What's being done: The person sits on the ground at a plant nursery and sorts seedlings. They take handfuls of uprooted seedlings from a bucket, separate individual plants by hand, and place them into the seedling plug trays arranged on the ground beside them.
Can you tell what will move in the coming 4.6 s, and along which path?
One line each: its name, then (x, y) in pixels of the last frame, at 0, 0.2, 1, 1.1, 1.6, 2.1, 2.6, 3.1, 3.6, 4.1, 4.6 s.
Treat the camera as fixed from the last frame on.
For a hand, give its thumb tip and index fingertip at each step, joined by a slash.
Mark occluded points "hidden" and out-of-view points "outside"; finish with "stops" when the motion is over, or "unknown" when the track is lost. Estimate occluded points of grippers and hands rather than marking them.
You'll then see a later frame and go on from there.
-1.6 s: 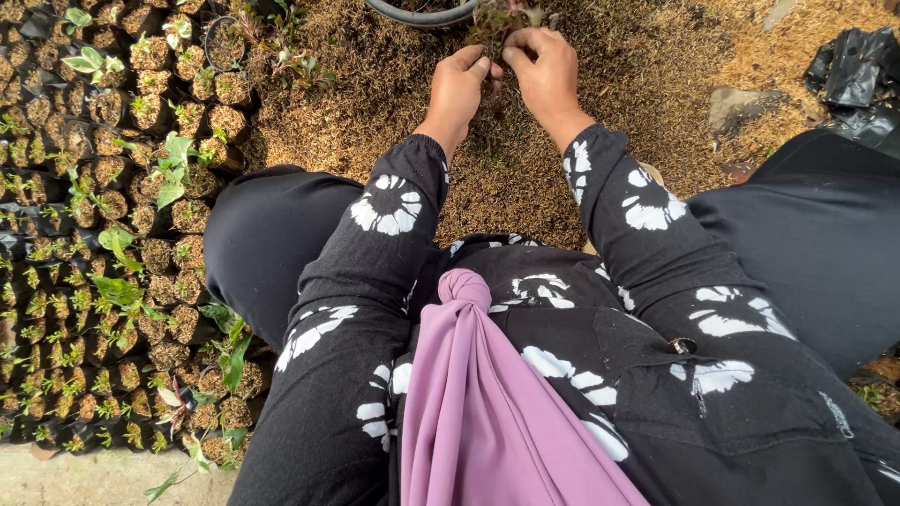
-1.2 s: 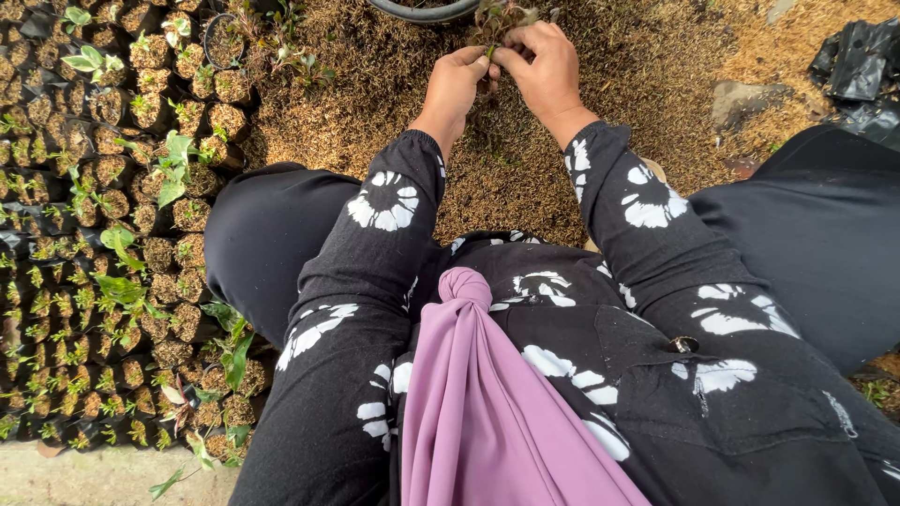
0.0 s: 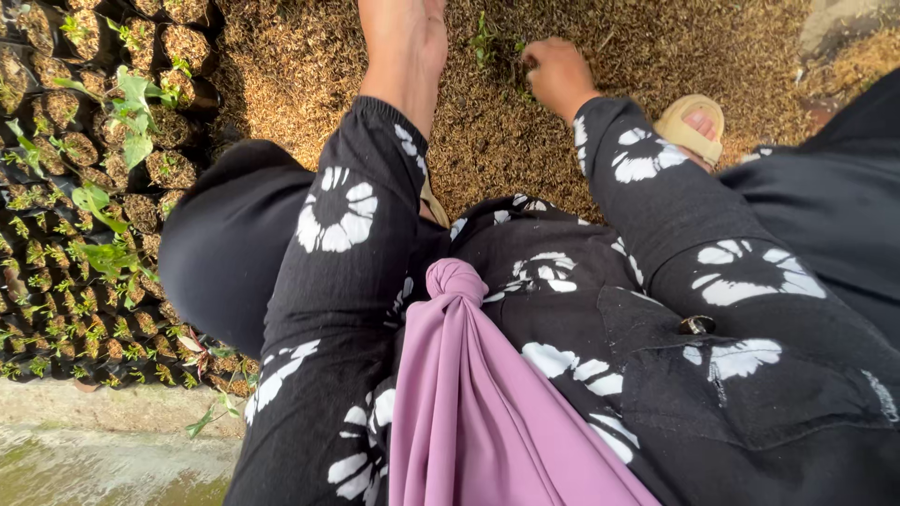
right hand: (533, 70)/(524, 56) (496, 31)/(492, 26) outside outside outside outside outside outside outside outside outside

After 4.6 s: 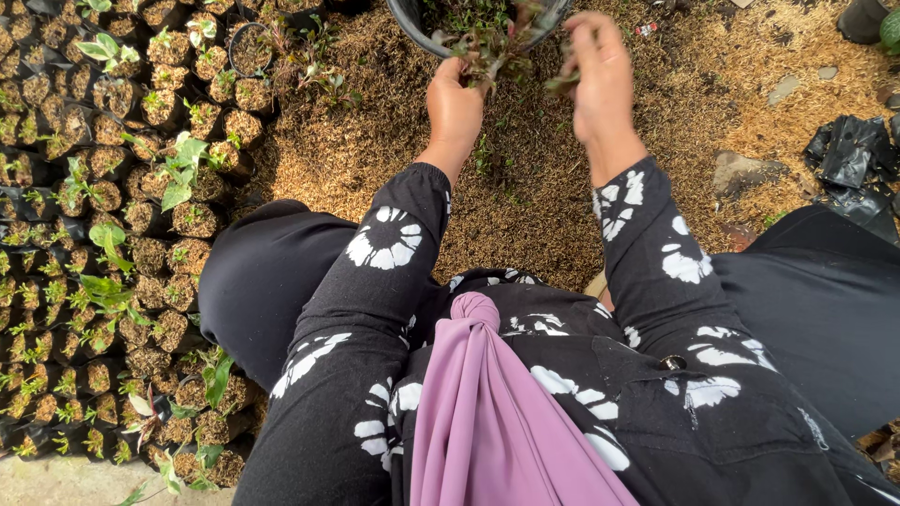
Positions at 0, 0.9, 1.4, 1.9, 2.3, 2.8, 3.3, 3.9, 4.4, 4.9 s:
bunch of reddish-green seedlings: (489, 51) (501, 52) (472, 47) (478, 52) (494, 60) (496, 66) (512, 59) (505, 88) (517, 63) (513, 54)
left hand: (491, 76)/(485, 59) (503, 71)/(496, 62) (476, 63)/(463, 49) (486, 69)/(478, 56) (498, 80)/(498, 65) (497, 84)/(493, 68) (510, 79)/(502, 57) (489, 105)/(493, 97) (503, 82)/(502, 62) (510, 69)/(505, 59)
right hand: (570, 29)/(561, 24) (532, 68)/(529, 55) (525, 86)/(520, 73) (518, 77)/(516, 62) (517, 88)/(518, 78) (512, 94)/(511, 88) (531, 66)/(526, 66) (525, 92)/(517, 92) (575, 62)/(565, 55) (535, 86)/(531, 75)

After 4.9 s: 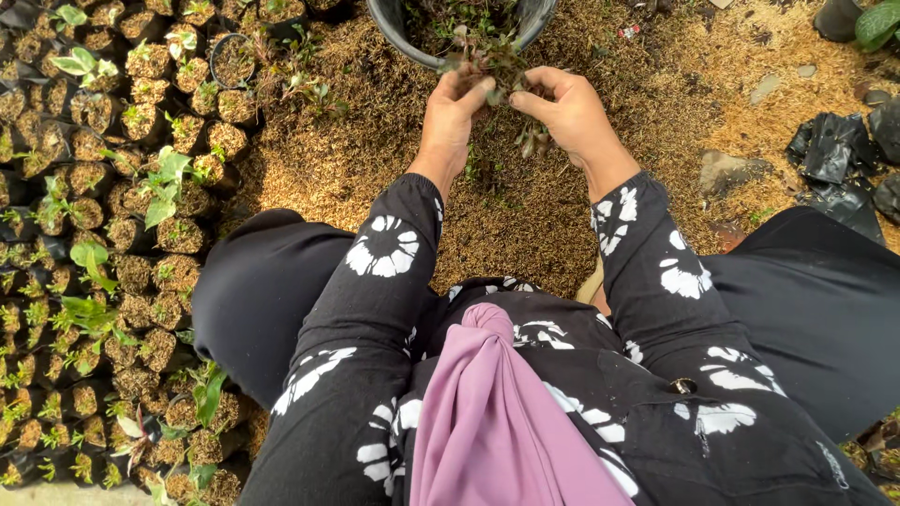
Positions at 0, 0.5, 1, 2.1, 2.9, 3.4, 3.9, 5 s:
bunch of reddish-green seedlings: (492, 67) (493, 63) (499, 73) (439, 49) (483, 67) (492, 59) (490, 73) outside
left hand: (489, 82)/(484, 72) (479, 82)/(464, 60) (503, 95)/(487, 58) (427, 58)/(440, 61) (462, 66)/(477, 67) (482, 75)/(489, 68) (493, 89)/(492, 80) outside
right hand: (515, 100)/(510, 88) (551, 58)/(549, 46) (514, 93)/(515, 83) (494, 120)/(490, 116) (501, 88)/(503, 78) (498, 84)/(504, 68) (501, 102)/(507, 94) (505, 174)/(513, 162)

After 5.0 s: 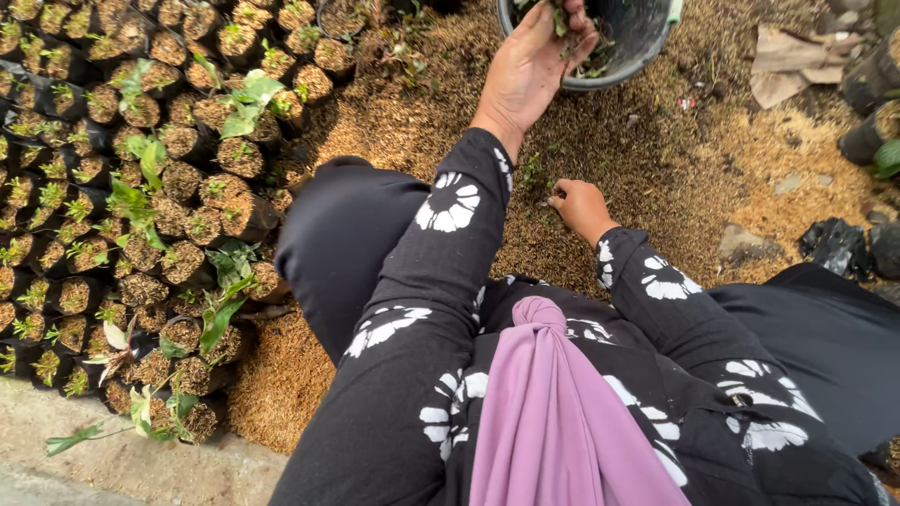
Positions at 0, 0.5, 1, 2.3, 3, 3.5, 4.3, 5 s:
bunch of reddish-green seedlings: (562, 17) (480, 3) outside hidden hidden hidden hidden hidden
small green leafy seedling bunch: hidden hidden (448, 68) hidden (568, 104) (536, 67) (568, 100) (561, 70)
right hand: (545, 198)/(554, 189) (532, 193)/(535, 188) (455, 86)/(454, 62) (522, 228)/(518, 206) (573, 116)/(575, 108) (616, 115)/(616, 109) (588, 135)/(584, 124) (625, 109)/(626, 108)

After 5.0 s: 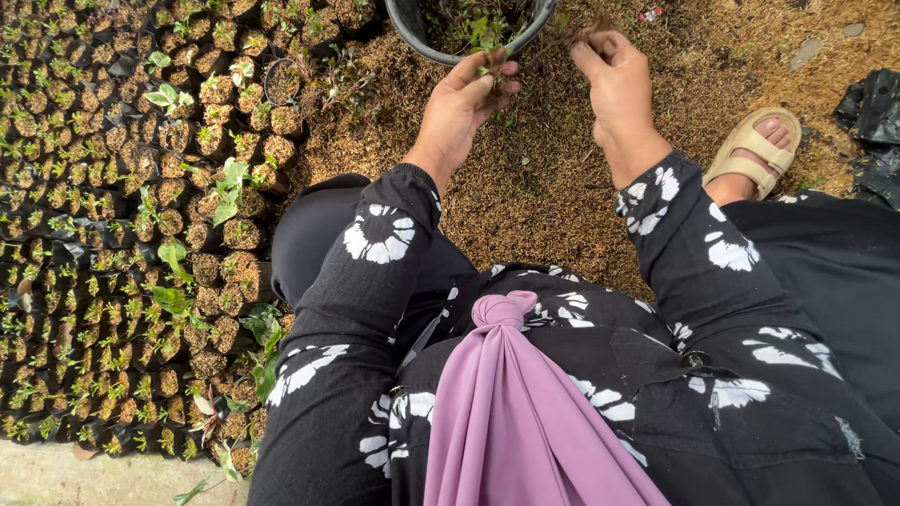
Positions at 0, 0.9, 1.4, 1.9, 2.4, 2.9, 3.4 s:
small green leafy seedling bunch: (487, 39) (506, 62) (486, 73) hidden hidden hidden hidden
small green sprig: hidden hidden hidden (509, 140) (509, 140) (509, 140) (461, 123)
left hand: (487, 77)/(499, 49) (507, 87)/(515, 71) (505, 83)/(512, 77) (506, 88)/(513, 84) (447, 146)/(444, 139) (412, 167)/(413, 157) (498, 187)/(500, 168)
right hand: (574, 48)/(575, 45) (529, 94)/(536, 87) (525, 99)/(520, 93) (568, 70)/(569, 76) (601, 167)/(595, 166) (553, 230)/(544, 219) (529, 178)/(522, 178)

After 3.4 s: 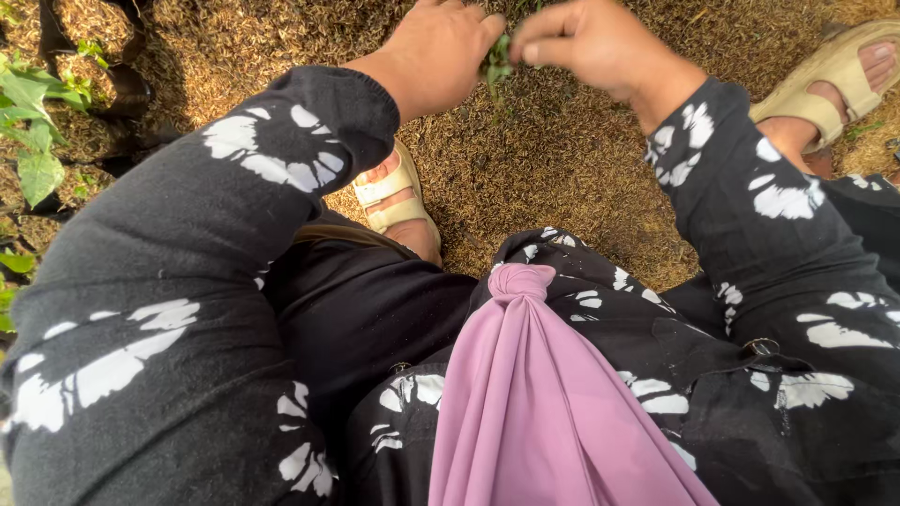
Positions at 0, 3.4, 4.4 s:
left hand: (481, 67)/(485, 31) outside outside
right hand: (528, 57)/(517, 53) outside outside

